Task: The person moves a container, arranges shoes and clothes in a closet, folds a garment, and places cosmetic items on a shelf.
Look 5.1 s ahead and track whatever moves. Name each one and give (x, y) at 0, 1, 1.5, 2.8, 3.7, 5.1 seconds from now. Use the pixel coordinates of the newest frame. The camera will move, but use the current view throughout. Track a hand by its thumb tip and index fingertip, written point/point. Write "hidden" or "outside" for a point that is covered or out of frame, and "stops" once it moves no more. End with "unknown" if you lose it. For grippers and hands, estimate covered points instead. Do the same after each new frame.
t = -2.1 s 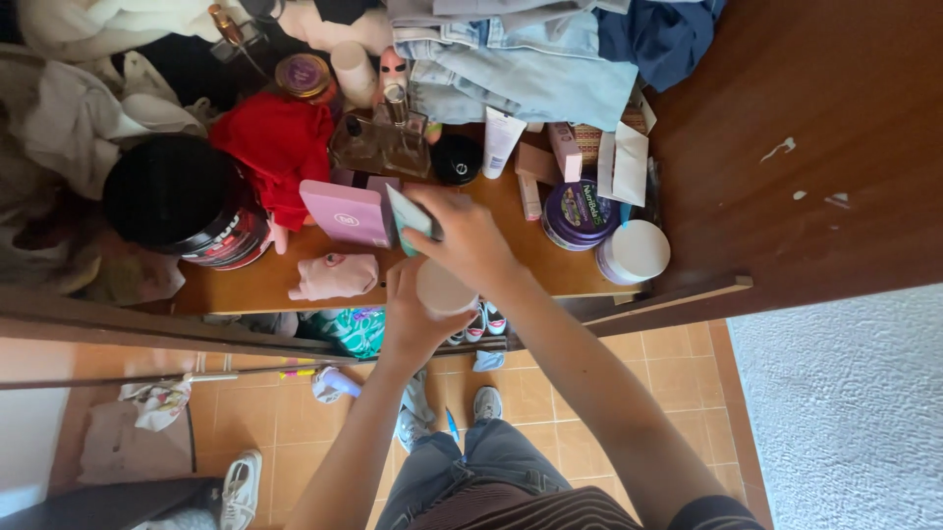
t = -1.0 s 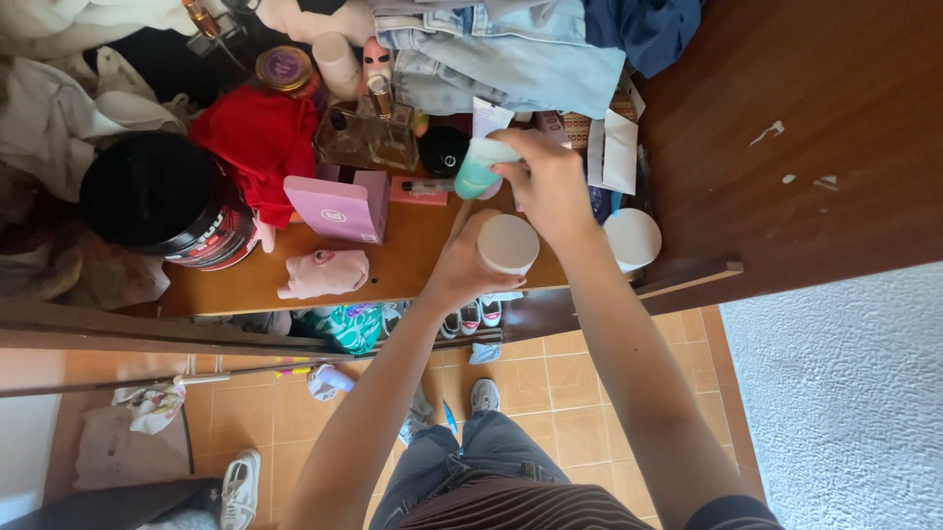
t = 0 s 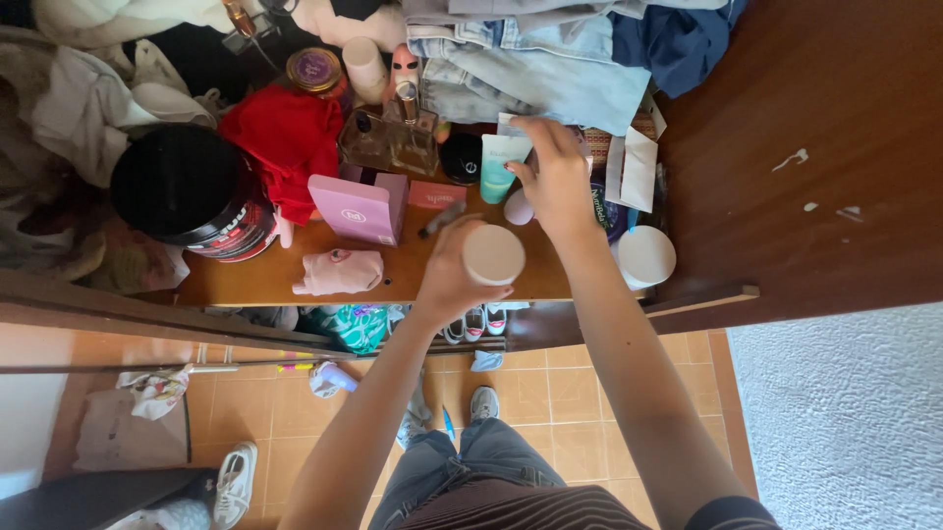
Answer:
pink jar with white lid: (492, 256) (438, 247) (466, 238) (479, 240) stops
mauve cardboard box: (361, 208) (361, 208) (361, 208) (358, 207) (403, 262) (513, 334)
small lip gloss tube: (441, 221) (518, 225) (541, 226) (532, 211) (517, 208) (518, 214)
left hand: (510, 290)/(482, 227) (467, 259)/(410, 227) (500, 257)/(443, 210) (392, 228)/(309, 198) (382, 279)/(353, 213) (509, 360)/(474, 261)
right hand: (507, 162)/(512, 123) (459, 283)/(472, 238) (522, 230)/(533, 201) (525, 216)/(529, 190) (512, 211)/(512, 184) (545, 343)/(544, 290)

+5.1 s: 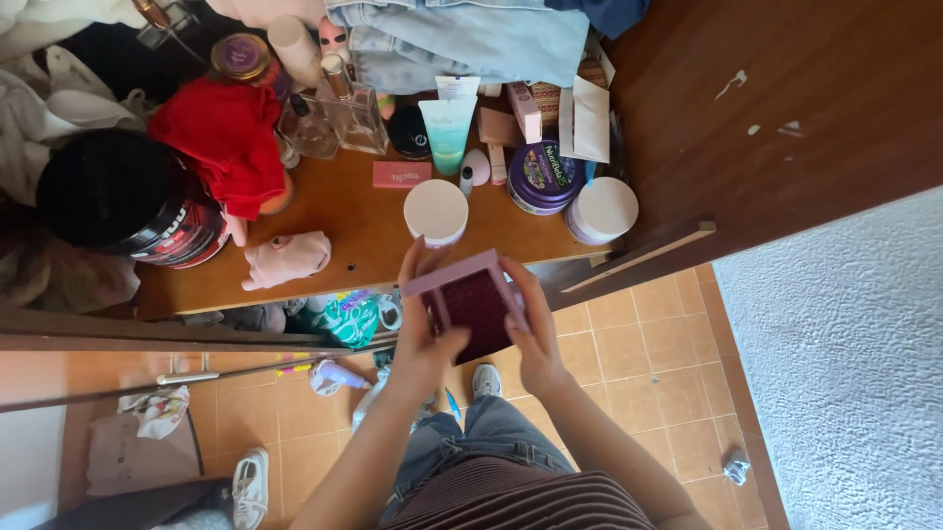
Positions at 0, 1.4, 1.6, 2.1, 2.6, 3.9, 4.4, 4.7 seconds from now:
pink jar with white lid: (436, 213) (458, 289) (508, 312) (492, 297) (496, 307) hidden hidden hidden
mauve cardboard box: (471, 308) (514, 295) (498, 263) (504, 266) (489, 287) (476, 310) (472, 318) (470, 320)
left hand: (471, 335)/(423, 239) (460, 333)/(416, 244) (509, 343)/(477, 262) (511, 326)/(487, 261) (517, 330)/(504, 288) (430, 305)/(461, 279) (458, 317)/(470, 286) (457, 329)/(476, 309)
right hand: (509, 313)/(503, 259) (493, 343)/(535, 277) (486, 337)/(531, 274) (484, 349)/(529, 281) (487, 352)/(533, 280) (481, 345)/(487, 306) (485, 322)/(514, 274) (496, 309)/(501, 253)

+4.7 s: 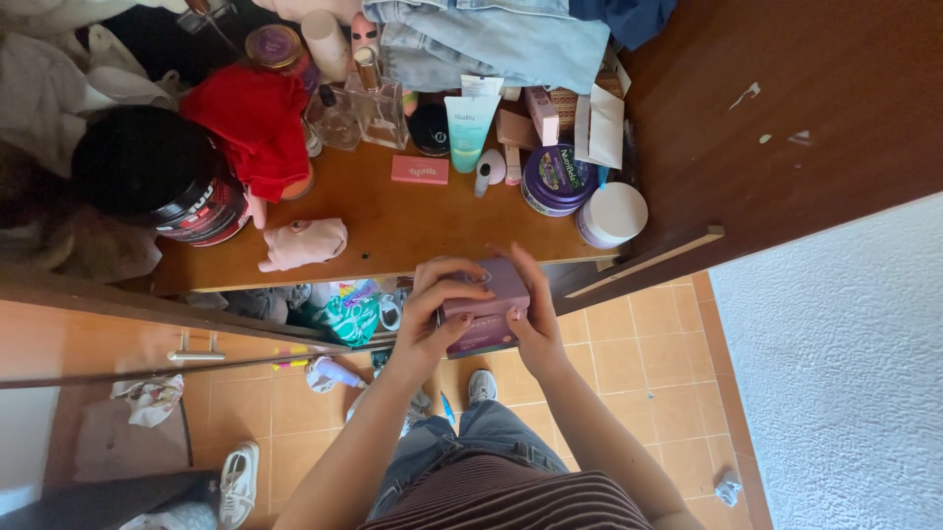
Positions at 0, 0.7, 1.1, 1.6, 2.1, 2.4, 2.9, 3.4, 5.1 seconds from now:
mauve cardboard box: (483, 306) (457, 302) (410, 235) (361, 174) (355, 152) stops
red strappy top: (250, 125) (250, 125) (250, 125) (250, 125) (250, 125) (237, 98) (229, 46) outside hidden
left hand: (471, 314)/(490, 296) (470, 318)/(463, 314) (413, 270)/(399, 243) (369, 206)/(356, 181) (356, 186)/(351, 160) (304, 155)/(275, 95) (206, 3)/outside unknown
right hand: (507, 299)/(516, 245) (473, 292)/(467, 282) (404, 268)/(405, 227) (370, 211)/(348, 166) (357, 195)/(343, 141) (358, 191)/(333, 137) (250, 67)/outside unknown

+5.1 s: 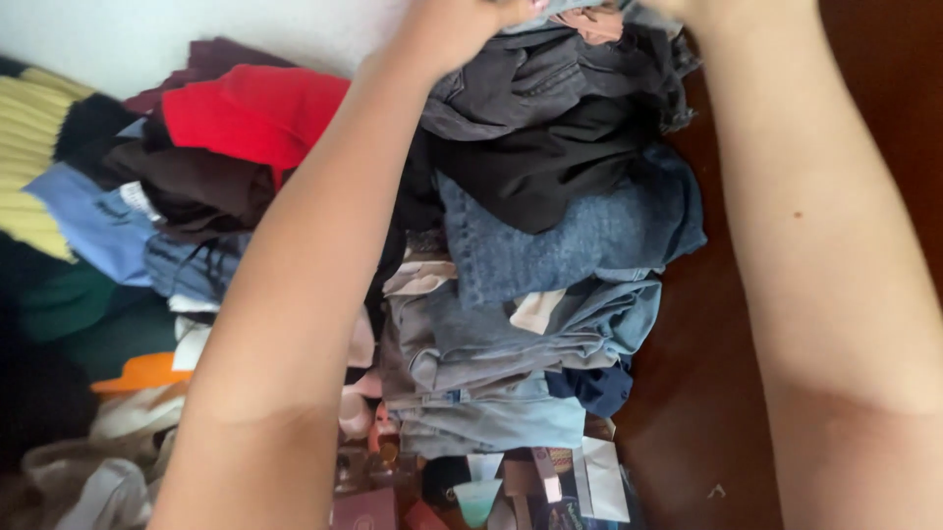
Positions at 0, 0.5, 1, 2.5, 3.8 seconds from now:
light grey garment: (589, 10) (543, 70) (541, 41) hidden hidden

